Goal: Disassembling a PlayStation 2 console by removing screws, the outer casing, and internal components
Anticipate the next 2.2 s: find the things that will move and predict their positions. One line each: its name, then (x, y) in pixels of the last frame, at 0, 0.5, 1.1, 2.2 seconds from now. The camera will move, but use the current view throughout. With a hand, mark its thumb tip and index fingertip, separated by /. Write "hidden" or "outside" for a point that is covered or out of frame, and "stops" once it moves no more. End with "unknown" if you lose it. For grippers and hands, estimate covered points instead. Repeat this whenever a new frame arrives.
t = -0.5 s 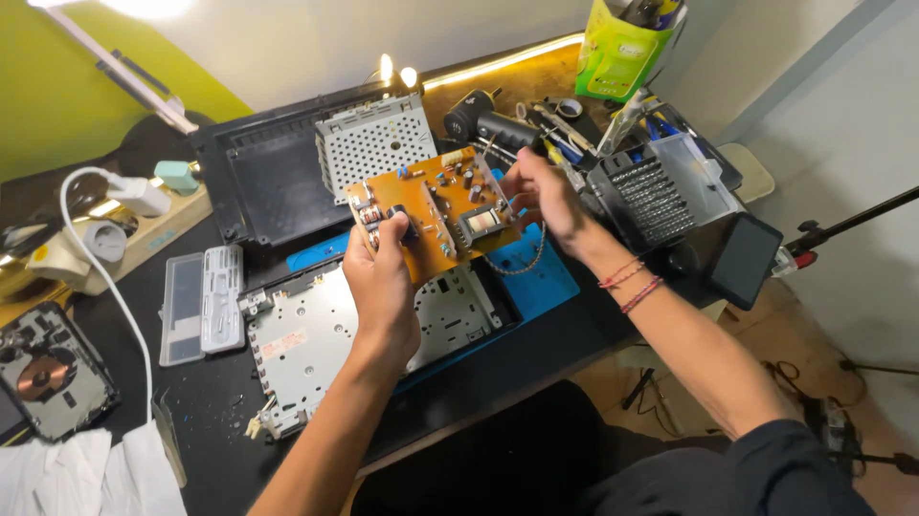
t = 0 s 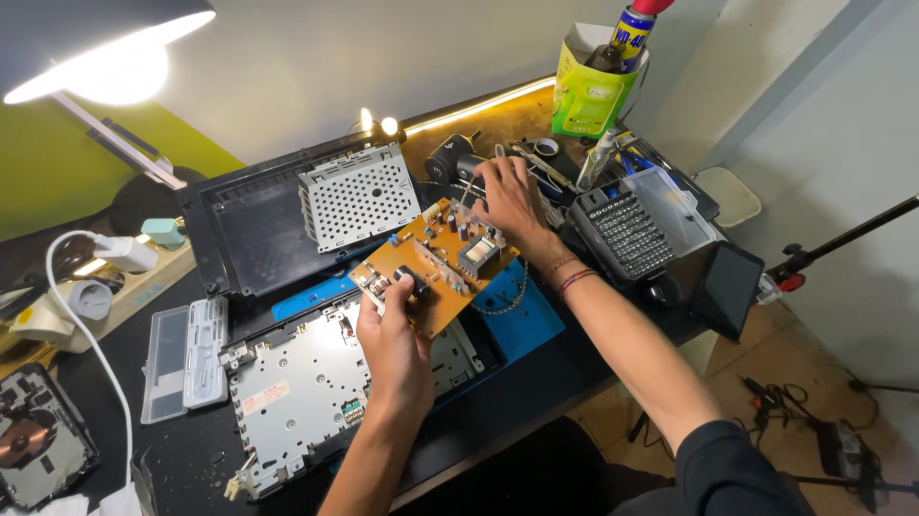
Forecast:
orange power supply circuit board: (435, 267) (439, 284) (346, 232) (335, 325)
black handheld air blower: (462, 163) (460, 161) (482, 153) (535, 473)
left hand: (406, 283)/(401, 280) (406, 293)/(404, 295) (322, 242)/(310, 248) (292, 365)/(287, 335)
right hand: (480, 204)/(480, 177) (486, 186)/(466, 151) (489, 182)/(494, 147) (581, 376)/(477, 391)

